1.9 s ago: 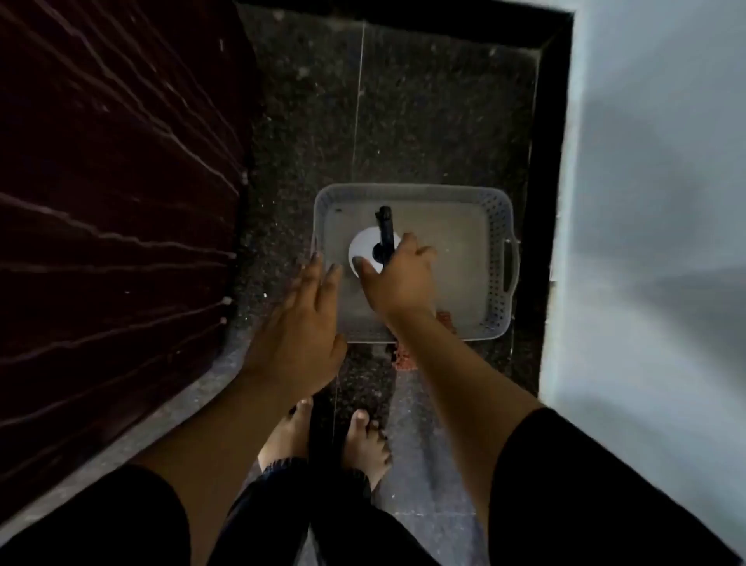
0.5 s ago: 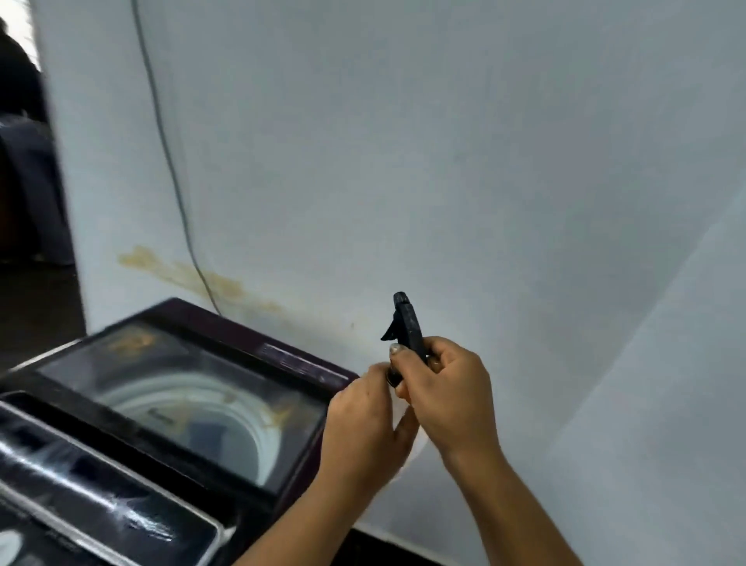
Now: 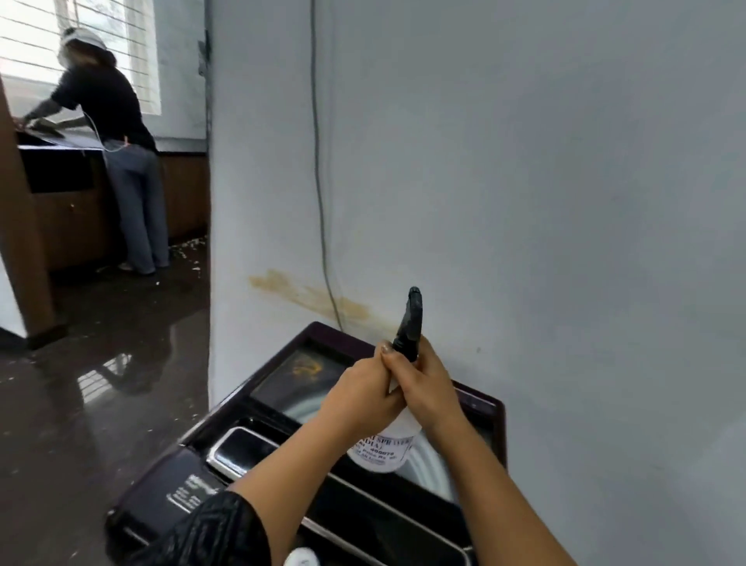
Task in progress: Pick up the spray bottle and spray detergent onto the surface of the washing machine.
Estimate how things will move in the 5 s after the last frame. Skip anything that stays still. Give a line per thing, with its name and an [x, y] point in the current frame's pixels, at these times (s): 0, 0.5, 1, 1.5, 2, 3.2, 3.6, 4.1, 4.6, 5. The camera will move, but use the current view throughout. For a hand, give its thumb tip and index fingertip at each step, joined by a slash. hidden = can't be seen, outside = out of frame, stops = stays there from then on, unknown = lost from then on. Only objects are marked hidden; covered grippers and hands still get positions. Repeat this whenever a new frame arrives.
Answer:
white spray bottle with black trigger: [390, 403] [307, 417] [295, 409] [311, 434] [388, 505] [281, 560] outside outside outside outside
left hand: [409, 379]/[401, 361] [303, 375]/[307, 376] [281, 425]/[280, 418] [282, 424]/[282, 416] [311, 454]/[301, 441] [261, 473]/[241, 468] [214, 478]/[214, 467] [196, 524]/[219, 479] outside/[265, 519] outside/[305, 544]
right hand: [382, 346]/[385, 340] [303, 358]/[300, 366] [300, 358]/[294, 366] [320, 379]/[319, 384] [402, 433]/[407, 444] [272, 474]/[271, 484] [186, 489]/[181, 497] [140, 554]/[134, 554] outside outside

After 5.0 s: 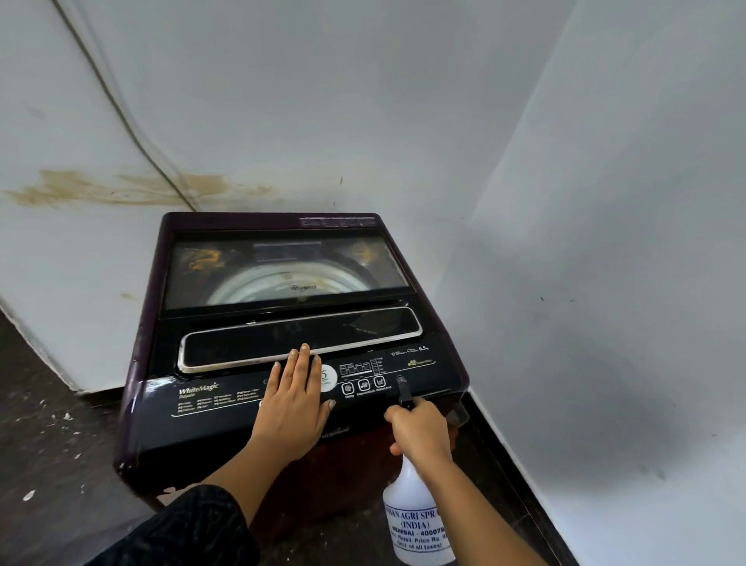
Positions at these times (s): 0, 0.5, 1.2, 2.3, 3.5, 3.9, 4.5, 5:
white spray bottle with black trigger: [415, 490] [466, 499] [472, 538] [357, 518] [241, 562] outside [362, 553] [382, 550]
left hand: [331, 394]/[309, 368] [376, 401]/[347, 381] [353, 447]/[320, 404] [298, 484]/[262, 456] [214, 522]/[183, 506] [232, 519]/[203, 503] [305, 498]/[296, 478] [340, 478]/[341, 461]
right hand: [392, 411]/[389, 413] [439, 421]/[438, 423] [445, 463]/[446, 464] [342, 503]/[348, 512] outside/[222, 557] outside [354, 520]/[357, 526] [380, 515]/[382, 521]

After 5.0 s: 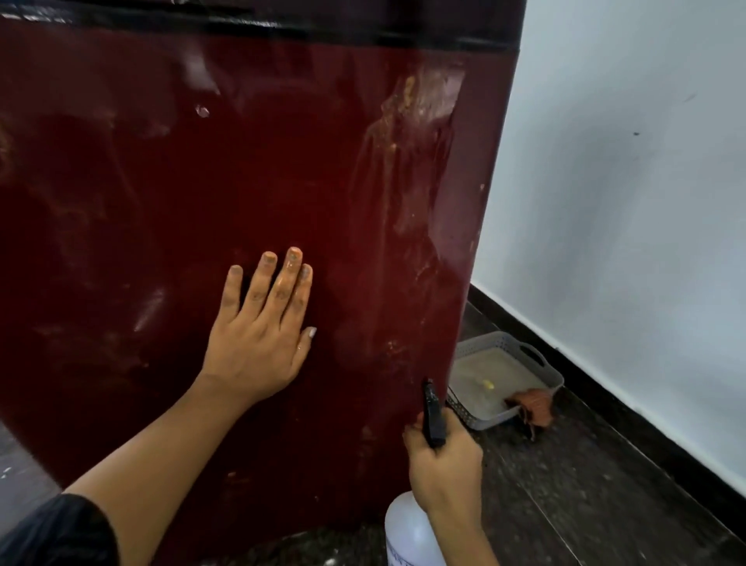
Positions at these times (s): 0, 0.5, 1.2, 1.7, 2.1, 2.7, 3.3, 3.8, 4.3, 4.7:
white spray bottle with black trigger: [420, 496] outside outside outside outside outside outside outside outside outside
left hand: [311, 322]/[302, 262] [216, 356]/[190, 298] [135, 445]/[102, 393] [148, 472]/[77, 443] [228, 448]/[186, 414] [244, 443]/[217, 410] [176, 460]/[110, 436] [236, 459]/[196, 422] [297, 461]/[309, 430] [304, 460]/[324, 416]
right hand: [408, 424]/[412, 432] [327, 501]/[334, 500] outside/[153, 557] outside/[203, 558] [294, 545]/[301, 535] [391, 512]/[394, 520] outside [273, 559]/[284, 558] [355, 524]/[360, 528] [356, 526]/[360, 513]

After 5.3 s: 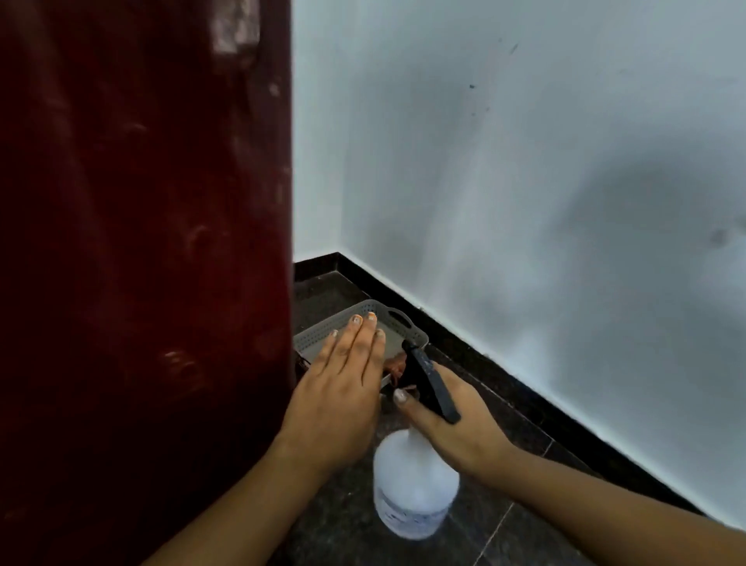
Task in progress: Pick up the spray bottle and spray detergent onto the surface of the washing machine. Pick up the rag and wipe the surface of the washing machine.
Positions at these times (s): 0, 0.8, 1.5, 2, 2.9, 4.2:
white spray bottle with black trigger: [417, 455] [348, 335] [346, 320] [346, 320] hidden hidden
red checkered rag: [396, 369] [396, 369] [397, 364] [430, 223] hidden outside
left hand: [375, 393]/[374, 333] [341, 348]/[331, 316] [376, 351]/[368, 339] [422, 208]/[411, 229] unknown
right hand: [391, 392]/[393, 377] [323, 326]/[327, 314] [394, 337]/[396, 340] [441, 187]/[440, 187] unknown

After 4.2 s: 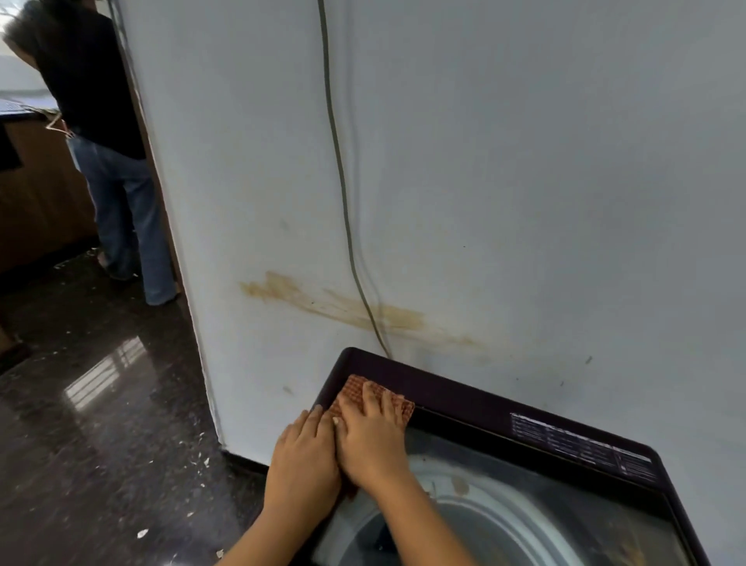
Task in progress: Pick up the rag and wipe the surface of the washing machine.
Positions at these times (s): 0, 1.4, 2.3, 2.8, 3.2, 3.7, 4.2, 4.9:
red checkered rag: [371, 408] [387, 395] [516, 458] [588, 484] [651, 485] [696, 500] outside [548, 520]
left hand: [333, 453]/[331, 437] [352, 453]/[342, 416] [457, 491]/[439, 441] [508, 530]/[484, 474] [544, 560]/[520, 510] outside/[514, 534] outside/[509, 557] outside/[374, 544]
right hand: [337, 413]/[342, 386] [365, 401]/[363, 364] [468, 458]/[476, 412] [524, 476]/[536, 429] [574, 482]/[595, 428] [605, 492]/[635, 439] [645, 543]/[642, 496] [491, 496]/[500, 449]

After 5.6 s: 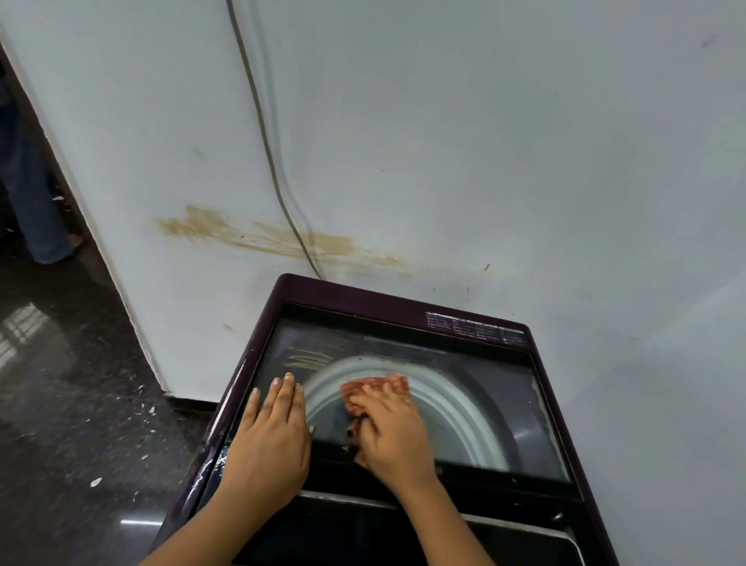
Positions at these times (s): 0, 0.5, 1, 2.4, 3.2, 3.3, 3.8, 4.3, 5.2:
red checkered rag: [374, 403] [280, 359] [273, 432] [521, 473] [663, 521] [655, 548] [590, 533] [554, 560] [344, 548]
left hand: [304, 419]/[285, 404] [249, 427]/[234, 400] [236, 401]/[224, 361] [418, 502]/[394, 442] [422, 536]/[390, 471] [435, 551]/[397, 481] outside/[428, 503] outside/[366, 513] outside/[227, 545]
right hand: [365, 415]/[348, 389] [241, 376]/[250, 341] [243, 425]/[242, 422] [496, 486]/[487, 443] [670, 517]/[654, 482] [676, 521]/[653, 478] [575, 534]/[558, 500] outside/[511, 510] outside/[309, 500]

